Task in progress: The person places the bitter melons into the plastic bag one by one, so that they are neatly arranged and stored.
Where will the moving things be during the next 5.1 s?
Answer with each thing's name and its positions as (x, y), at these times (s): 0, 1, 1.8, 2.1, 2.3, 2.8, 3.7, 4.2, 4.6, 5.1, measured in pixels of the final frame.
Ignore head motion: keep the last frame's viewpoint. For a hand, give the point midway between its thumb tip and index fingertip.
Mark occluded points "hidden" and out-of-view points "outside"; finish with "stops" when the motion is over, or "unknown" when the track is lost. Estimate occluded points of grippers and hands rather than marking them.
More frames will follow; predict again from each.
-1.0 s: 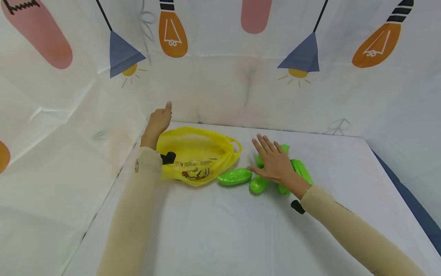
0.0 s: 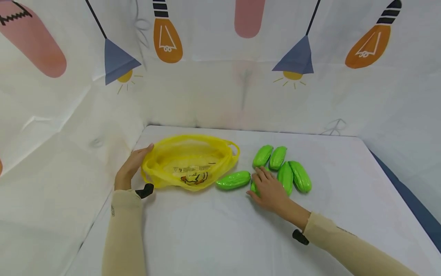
green bitter melon: (257, 185) (262, 185) (255, 162) (238, 153) (224, 150) (195, 154) (176, 164) stops
right hand: (251, 186) (261, 187) (253, 165) (235, 155) (221, 153) (190, 156) (171, 167) stops

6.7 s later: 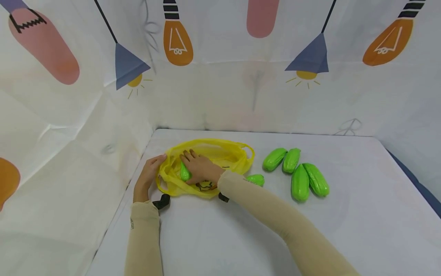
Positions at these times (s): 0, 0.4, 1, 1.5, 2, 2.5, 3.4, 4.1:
right hand: (181, 170) (180, 169) (201, 147) (264, 128) (289, 166) (291, 178) (292, 163) (291, 163)

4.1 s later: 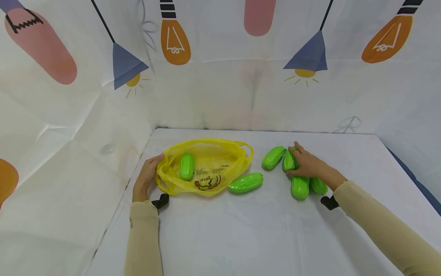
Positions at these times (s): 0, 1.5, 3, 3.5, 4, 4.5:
green bitter melon: (290, 159) (278, 128) (205, 152) (200, 173) (196, 168) (199, 171)
right hand: (291, 161) (279, 128) (201, 153) (195, 173) (192, 168) (195, 172)

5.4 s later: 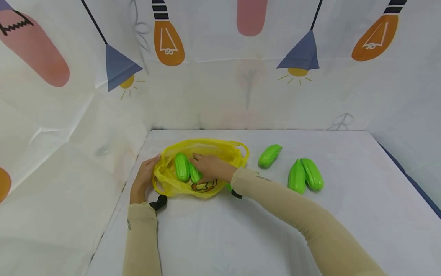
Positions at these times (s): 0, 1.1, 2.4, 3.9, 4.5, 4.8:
green bitter melon: (269, 156) (269, 156) (269, 156) (261, 156) stops
right hand: (191, 173) (186, 171) (262, 144) (260, 158) unknown

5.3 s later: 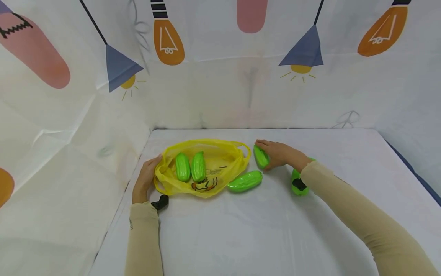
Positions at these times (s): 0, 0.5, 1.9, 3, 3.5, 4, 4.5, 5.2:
green bitter melon: (261, 156) (260, 157) (212, 163) (210, 169) stops
right hand: (261, 157) (260, 157) (209, 165) (208, 170) stops

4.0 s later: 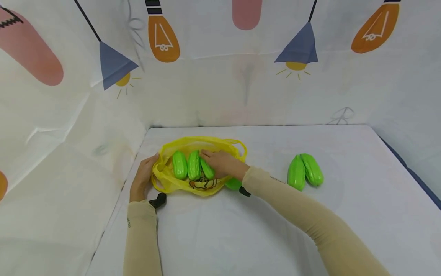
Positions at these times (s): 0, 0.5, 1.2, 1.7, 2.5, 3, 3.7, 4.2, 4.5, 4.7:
right hand: (204, 168) (204, 168) (204, 168) (204, 168) (256, 146) (294, 165) (295, 176) stops

